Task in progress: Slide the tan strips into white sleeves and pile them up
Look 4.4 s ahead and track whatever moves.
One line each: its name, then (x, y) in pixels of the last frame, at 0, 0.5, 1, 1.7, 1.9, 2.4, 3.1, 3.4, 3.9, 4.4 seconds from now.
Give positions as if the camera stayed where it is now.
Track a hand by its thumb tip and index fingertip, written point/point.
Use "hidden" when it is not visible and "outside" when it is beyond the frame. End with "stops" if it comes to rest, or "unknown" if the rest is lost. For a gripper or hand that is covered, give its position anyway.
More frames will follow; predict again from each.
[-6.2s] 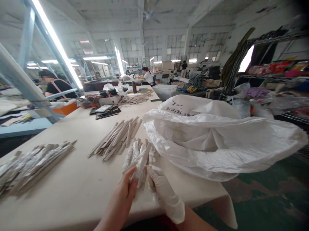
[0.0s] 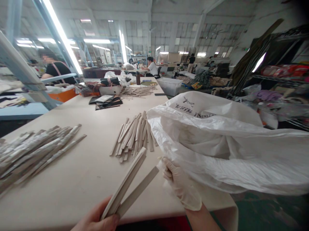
bunch of tan strips: hidden hidden (130, 189) (134, 184) (133, 186) (128, 186) (136, 165) (142, 183) (127, 185) (132, 191)
tan strip: (138, 191) (142, 197) (142, 199) (141, 194) (140, 196) (140, 193) (137, 174) stops
right hand: (164, 159)/(163, 165) (165, 163)/(168, 173) (162, 164)/(167, 174) (156, 172)/(159, 183) (155, 174)/(161, 183) (151, 179)/(145, 183) (163, 171)/(156, 174) (165, 169)/(153, 173) (164, 170)/(162, 179) (163, 165)/(164, 174)

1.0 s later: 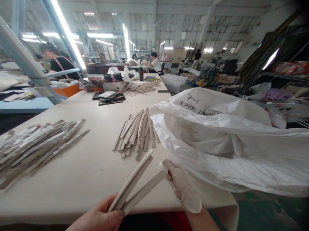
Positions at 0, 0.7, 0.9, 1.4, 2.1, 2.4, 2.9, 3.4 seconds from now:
bunch of tan strips: (131, 182) (136, 178) (134, 179) (129, 180) (137, 160) (143, 177) (129, 179) (133, 185)
tan strip: (143, 192) (143, 187) (141, 189) (141, 187) (139, 169) stops
left hand: (125, 211)/(128, 203) (133, 201)/(133, 201) (131, 198)/(130, 201) (134, 191)/(130, 196) (138, 170)/(136, 173) (148, 187)/(145, 186) (136, 187)/(133, 192) (135, 201)/(130, 213)
right hand: (164, 160)/(168, 170) (157, 168)/(160, 178) (156, 169)/(162, 178) (152, 174)/(146, 178) (164, 167)/(157, 170) (167, 165)/(154, 169) (165, 165)/(163, 175) (164, 161)/(165, 169)

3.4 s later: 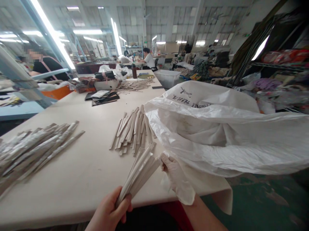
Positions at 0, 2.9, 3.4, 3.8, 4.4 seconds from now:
bunch of tan strips: (131, 180) (140, 153) (151, 149) (167, 160) (129, 173)
tan strip: (145, 176) hidden hidden (147, 161) (147, 161)
left hand: (134, 195)/(130, 207) (150, 165)/(148, 168) (161, 154)/(156, 154) (164, 171)/(163, 172) (129, 189)/(126, 196)
right hand: (161, 155)/(162, 163) (181, 134)/(179, 135) (174, 174)/(173, 160) (170, 166)/(156, 182) (163, 158)/(159, 165)

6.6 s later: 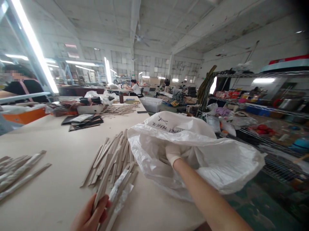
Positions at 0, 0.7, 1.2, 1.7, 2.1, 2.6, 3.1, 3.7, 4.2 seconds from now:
bunch of tan strips: (103, 187) (143, 165) (144, 172) (150, 175) (120, 183) (125, 173) (102, 204) (105, 203) (87, 221)
tan strip: hidden hidden hidden hidden hidden hidden (121, 198) (122, 201) (111, 212)
bunch of white sleeves: hidden (157, 158) (156, 168) (157, 189) (153, 191) (142, 209) (144, 206) outside (135, 189)
left hand: (107, 198)/(108, 205) (153, 169)/(150, 167) (157, 178)/(152, 176) (155, 195)/(154, 192) (132, 194)/(132, 193) (133, 181)/(130, 185) (108, 210)/(106, 214) (105, 225)/(102, 230) outside
right hand: (163, 147)/(165, 146) (153, 160)/(154, 166) (167, 187)/(160, 174) (153, 174)/(146, 182) (150, 181)/(146, 181) (134, 215)/(132, 212) (143, 180)/(145, 187) (119, 204)/(124, 214) (115, 203)/(116, 214)

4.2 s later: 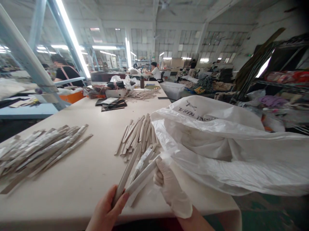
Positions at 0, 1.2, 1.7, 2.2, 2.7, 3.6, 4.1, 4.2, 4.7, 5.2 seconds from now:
tan strip: hidden (150, 162) (145, 161) (147, 181) (143, 187) (130, 177) (148, 182) (147, 186) (147, 180) (147, 178)
white sleeve: hidden (154, 186) (161, 171) (164, 157) (163, 162) (149, 153) (147, 169) (148, 169) (149, 173) (150, 174)
bunch of white sleeves: (163, 164) hidden (159, 202) hidden hidden (161, 191) (163, 187) (163, 187) (158, 189) (158, 188)
left hand: (130, 189)/(126, 196) (153, 176)/(150, 180) (150, 172)/(147, 177) (138, 203)/(138, 217) (132, 203)/(132, 223) (129, 182)/(133, 189) (141, 197)/(144, 207) (139, 201)/(142, 204) (135, 196)/(135, 202) (139, 191)/(136, 202)
right hand: (147, 170)/(147, 178) (158, 167)/(152, 166) (154, 174)/(154, 179) (164, 156)/(163, 162) (159, 163)/(162, 170) (153, 187)/(150, 186) (161, 165)/(166, 174) (160, 163)/(165, 174) (154, 168)/(151, 175) (163, 165)/(159, 178)

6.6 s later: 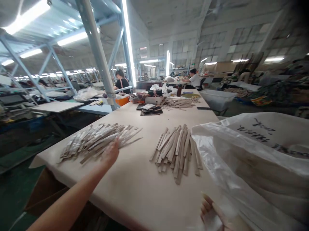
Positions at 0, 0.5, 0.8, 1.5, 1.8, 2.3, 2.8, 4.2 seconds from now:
bunch of white sleeves: (212, 219) (186, 199) (192, 196) (203, 204) (207, 216) outside (220, 230) hidden
left hand: (119, 151)/(118, 140) (170, 182)/(170, 179) (190, 191)/(185, 197) (200, 200)/(191, 207) (190, 183)/(181, 188) (191, 185)/(189, 182) (212, 216)/(205, 219) unknown
right hand: (206, 203)/(207, 193) (191, 185)/(186, 178) (203, 191)/(194, 184) (215, 199)/(213, 204) (206, 217)/(196, 218) (220, 223)/outside (225, 209)/(212, 199) unknown

